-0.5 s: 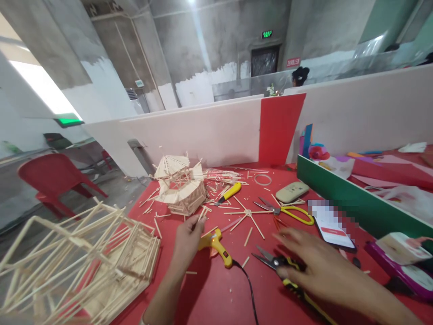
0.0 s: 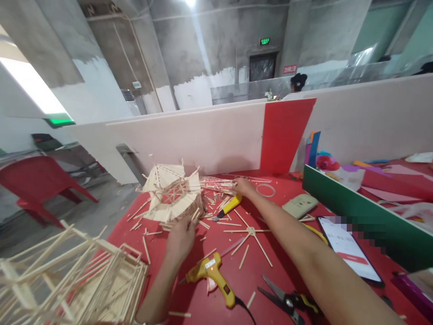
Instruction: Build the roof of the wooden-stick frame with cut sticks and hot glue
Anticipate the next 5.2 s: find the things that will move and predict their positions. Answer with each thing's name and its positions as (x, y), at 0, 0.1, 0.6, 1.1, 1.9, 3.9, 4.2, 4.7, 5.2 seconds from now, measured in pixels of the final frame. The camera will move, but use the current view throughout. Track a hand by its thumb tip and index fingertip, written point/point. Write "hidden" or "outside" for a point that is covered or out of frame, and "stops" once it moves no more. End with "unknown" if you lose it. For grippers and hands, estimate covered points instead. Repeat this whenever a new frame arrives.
yellow hot glue gun: (212, 271) (212, 271) (212, 271) (212, 271) (212, 271) (212, 271) (212, 271) (229, 260) (235, 272)
short wooden stick: (194, 216) (190, 213) (177, 211) (194, 210) outside outside (188, 270) (179, 280) (200, 252)
bunch of long wooden sticks: (223, 186) (223, 186) (218, 186) (239, 184) outside outside outside outside outside
left hand: (195, 220)/(196, 229) (190, 216)/(192, 222) (177, 216)/(178, 221) (199, 214)/(198, 220) outside (175, 323)/outside (200, 271)/(194, 299) (189, 279)/(176, 312) (205, 264)/(196, 268)
right hand: (232, 187)/(234, 183) (230, 187)/(233, 183) (228, 191)/(230, 187) (248, 185)/(251, 181) outside outside outside/(290, 317) (245, 282)/(250, 272) (254, 271)/(258, 252)

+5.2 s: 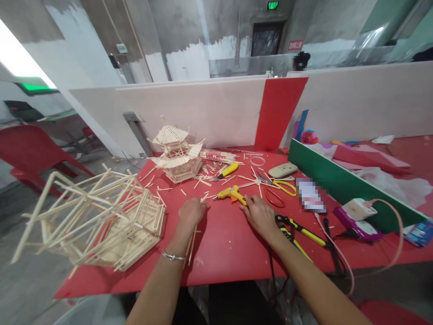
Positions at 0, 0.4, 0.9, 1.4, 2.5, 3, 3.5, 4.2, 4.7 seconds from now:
black and yellow snips: (292, 231) (292, 231) (292, 231) (292, 231) (284, 221) (293, 229) (315, 215) (220, 225) (216, 244)
yellow hot glue gun: (232, 193) (238, 185) stops
star-shaped stick roof frame: (258, 181) (260, 182) (252, 178) (260, 161) stops
yellow-handled scissors: (281, 185) (281, 185) (281, 185) (289, 183) (281, 173) stops
short wooden stick: (204, 198) (203, 209) (203, 218) (204, 217) (203, 219) (203, 221) (194, 218) (182, 215) (190, 219)
bunch of long wooden sticks: (192, 239) (196, 241) (196, 249) (198, 250) (202, 242) (204, 245) (204, 241) stops
left hand: (208, 204)/(200, 208) (208, 215)/(203, 216) (200, 226)/(200, 230) (203, 224)/(201, 229) (209, 224)/(203, 230) (205, 224)/(203, 231) unknown
right hand: (242, 207)/(246, 197) (262, 195)/(256, 192) (243, 178)/(243, 176) (259, 183)/(259, 175) (284, 222)/(275, 205) (314, 238)/(304, 217) (317, 225)/(316, 211) (222, 213)/(214, 223) (217, 268)/(204, 250)

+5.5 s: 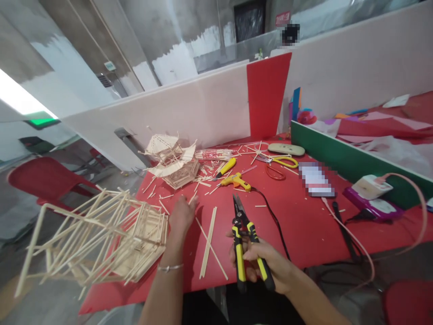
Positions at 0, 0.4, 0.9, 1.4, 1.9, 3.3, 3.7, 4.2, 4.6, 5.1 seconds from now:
black and yellow snips: (246, 237) (238, 243) (240, 243) (236, 237) (233, 241) (214, 227) (210, 230) (224, 235) (213, 230) (212, 242)
short wooden stick: (193, 197) (194, 218) (195, 219) (161, 207) (176, 213) (188, 211) (181, 215) (183, 223) (188, 226) hidden
long wooden stick: (212, 247) (212, 247) (211, 247) (166, 206) (184, 223) (175, 209) (162, 217) (165, 232) (172, 228) (183, 222)
left hand: (193, 199)/(188, 201) (187, 226)/(191, 227) (198, 223)/(196, 230) (173, 208)/(176, 207) (186, 220)/(194, 224) (187, 221)/(193, 228) (184, 221)/(188, 232) (185, 232)/(191, 242) (189, 230)/(196, 236) (187, 233)/(193, 232)
right hand: (244, 257)/(227, 233) (238, 263)/(223, 242) (238, 262)/(225, 243) (236, 260)/(224, 243) (232, 266)/(223, 247) (220, 244)/(213, 216) (220, 251)/(202, 227) (233, 255)/(217, 225) (223, 241)/(212, 215) (226, 268)/(219, 258)

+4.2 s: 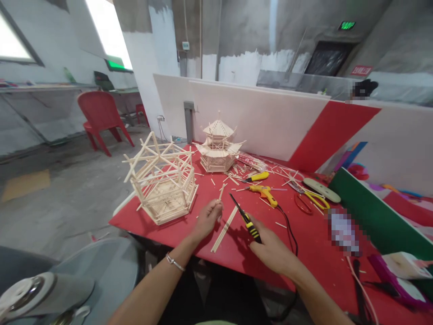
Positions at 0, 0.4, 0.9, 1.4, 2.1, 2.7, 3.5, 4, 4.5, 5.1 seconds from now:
black and yellow snips: (249, 224) (240, 215) (241, 223) (242, 224) (247, 224) (246, 223) (250, 229) (241, 192) (242, 191) (268, 215)
short wooden stick: (221, 196) (223, 200) hidden hidden hidden (221, 204) (218, 205) (215, 196) (211, 199) (231, 210)
bunch of long wooden sticks: (225, 229) (225, 229) (225, 229) (225, 229) (225, 229) (225, 229) (225, 229) (225, 229) (225, 229) (234, 211)
long wooden stick: (222, 192) (226, 193) (236, 193) (240, 193) (238, 199) (237, 199) (235, 198) (224, 194) (220, 195) hidden
left hand: (221, 203)/(220, 214) (224, 203)/(224, 212) (222, 205)/(223, 208) (223, 206)/(223, 206) (237, 209)/(231, 222) (235, 207)/(231, 212) (230, 206)/(227, 216) (223, 197)/(220, 204) (213, 202)/(213, 209) (226, 215)/(227, 217)
right hand: (254, 242)/(244, 214) (247, 228)/(243, 203) (248, 248)/(244, 237) (244, 244)/(239, 231) (252, 244)/(239, 218) (251, 241)/(238, 214) (262, 256)/(245, 242) (246, 203)/(248, 200) (248, 200)/(246, 196) (272, 233)/(268, 229)

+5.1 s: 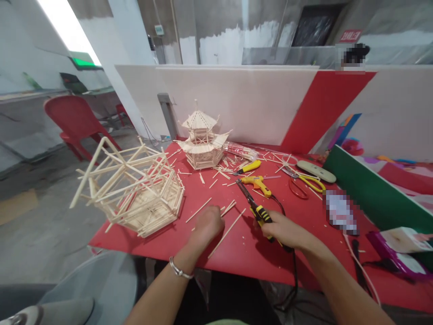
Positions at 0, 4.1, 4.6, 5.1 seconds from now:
black and yellow snips: (260, 212) (219, 207) (222, 205) (229, 207)
short wooden stick: (223, 210) (203, 189) (204, 187) (207, 195)
bunch of long wooden sticks: (227, 210) (206, 197) (207, 196) (210, 193)
left hand: (217, 217)/(219, 218) (204, 195)/(207, 209) (206, 194)/(209, 207) (209, 196)/(211, 204)
right hand: (266, 232)/(261, 228) (232, 219)/(226, 194) (237, 216)/(231, 204) (243, 219)/(237, 207)

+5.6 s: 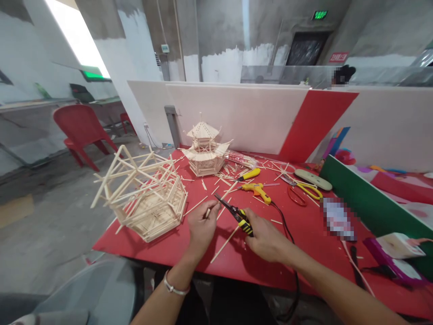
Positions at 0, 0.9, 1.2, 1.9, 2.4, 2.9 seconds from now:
black and yellow snips: (242, 219) (244, 216) (242, 219) (242, 218) (234, 195) (242, 200)
short wooden stick: (208, 212) (213, 209) (214, 209) (208, 206) (203, 200) (205, 201)
bunch of long wooden sticks: (221, 211) (228, 200) (226, 204) (213, 222) (210, 227) (210, 227)
left hand: (217, 206)/(220, 206) (223, 207)/(222, 218) (223, 206)/(220, 219) (216, 205)/(214, 214) (201, 205)/(202, 208) (207, 205)/(203, 206)
right hand: (251, 237)/(243, 223) (250, 232)/(240, 215) (250, 235)/(241, 221) (248, 234)/(244, 225) (236, 202)/(230, 202) (250, 214)/(239, 213)

